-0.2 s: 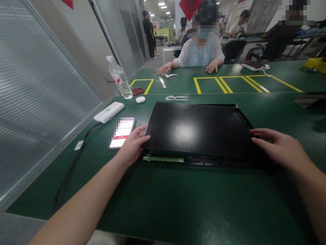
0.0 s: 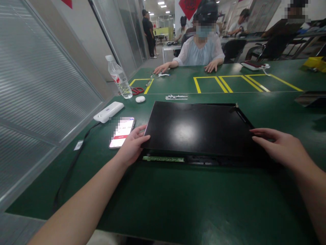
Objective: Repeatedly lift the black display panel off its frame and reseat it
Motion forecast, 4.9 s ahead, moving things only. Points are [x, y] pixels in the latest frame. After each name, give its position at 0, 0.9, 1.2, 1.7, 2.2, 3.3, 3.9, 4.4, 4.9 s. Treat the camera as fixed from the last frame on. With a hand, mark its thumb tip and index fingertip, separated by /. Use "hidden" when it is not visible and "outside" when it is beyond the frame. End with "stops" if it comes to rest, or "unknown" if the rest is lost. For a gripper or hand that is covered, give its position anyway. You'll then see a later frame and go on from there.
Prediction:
left hand: [152, 137]/[150, 127] [153, 137]/[151, 126] [153, 136]/[151, 126] [153, 140]/[152, 131] [154, 141]/[152, 133] [153, 141]/[151, 132] [156, 152]/[157, 139] [157, 152]/[160, 146] [157, 151]/[161, 146]
right hand: [253, 138]/[251, 134] [257, 134]/[255, 132] [257, 134]/[255, 133] [257, 135]/[255, 135] [257, 135]/[254, 134] [257, 136]/[255, 135] [257, 135]/[254, 132] [247, 137]/[241, 134] [243, 149]/[238, 133]

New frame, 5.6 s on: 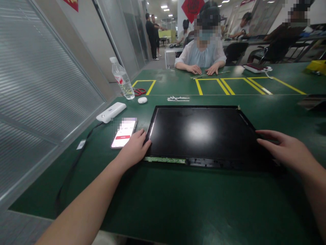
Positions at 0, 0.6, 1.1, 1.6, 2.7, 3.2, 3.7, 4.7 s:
black display panel: [202, 131] [202, 129] [201, 128] [201, 128] [201, 129] [201, 130] [200, 130] [204, 123]
left hand: [151, 140]/[149, 135] [147, 135]/[153, 130] [146, 135]/[147, 128] [150, 136]/[145, 126] [155, 136]/[156, 129] [156, 137]/[157, 130] [157, 138]/[157, 130] [152, 134]/[153, 121]
right hand: [257, 140]/[257, 136] [255, 140]/[254, 137] [254, 140]/[253, 137] [255, 140]/[253, 138] [253, 139]/[251, 137] [255, 138]/[251, 137] [255, 138]/[252, 136] [264, 135]/[261, 132]

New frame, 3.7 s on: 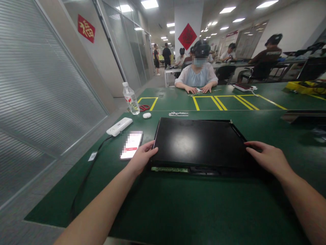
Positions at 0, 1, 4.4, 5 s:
black display panel: [199, 142] [201, 136] [294, 139] [292, 139]
left hand: [162, 149]/[161, 142] [159, 145]/[158, 134] [171, 164]/[172, 156] [174, 179]/[177, 167]
right hand: [246, 148]/[245, 146] [253, 145]/[251, 143] [298, 152]/[304, 151] unknown

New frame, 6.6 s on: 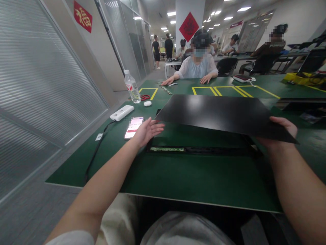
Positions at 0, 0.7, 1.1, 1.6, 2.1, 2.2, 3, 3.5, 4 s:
black display panel: [216, 114] [203, 122] [195, 121] [195, 122] [196, 123] stops
left hand: [152, 117]/[160, 121] [159, 128]/[160, 122] [157, 126]/[156, 120] [158, 127]/[158, 121] [160, 129]/[160, 123] stops
right hand: [268, 119]/[267, 115] [246, 126]/[244, 125] [248, 126]/[246, 118] [242, 125]/[244, 117] stops

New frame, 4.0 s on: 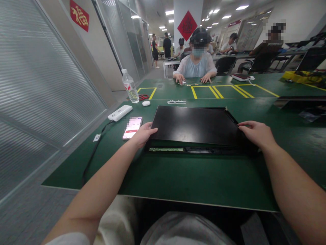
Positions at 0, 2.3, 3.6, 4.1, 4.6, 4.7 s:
left hand: [160, 130]/[160, 123] [158, 135]/[157, 130] [161, 138]/[158, 126] [163, 146]/[166, 136] [163, 146]/[167, 132] [162, 146]/[167, 133]

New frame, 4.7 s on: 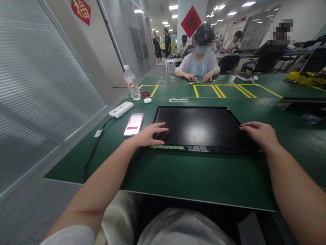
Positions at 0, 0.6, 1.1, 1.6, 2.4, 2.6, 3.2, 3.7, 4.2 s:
left hand: [163, 143]/[168, 130] [161, 144]/[166, 134] [162, 144]/[166, 133] [161, 144]/[166, 134] [153, 130]/[156, 126] [154, 129]/[157, 125] [156, 125]/[155, 117] [156, 125]/[154, 118] [157, 122]/[151, 116]
right hand: [242, 128]/[241, 128] [234, 132]/[230, 126] stops

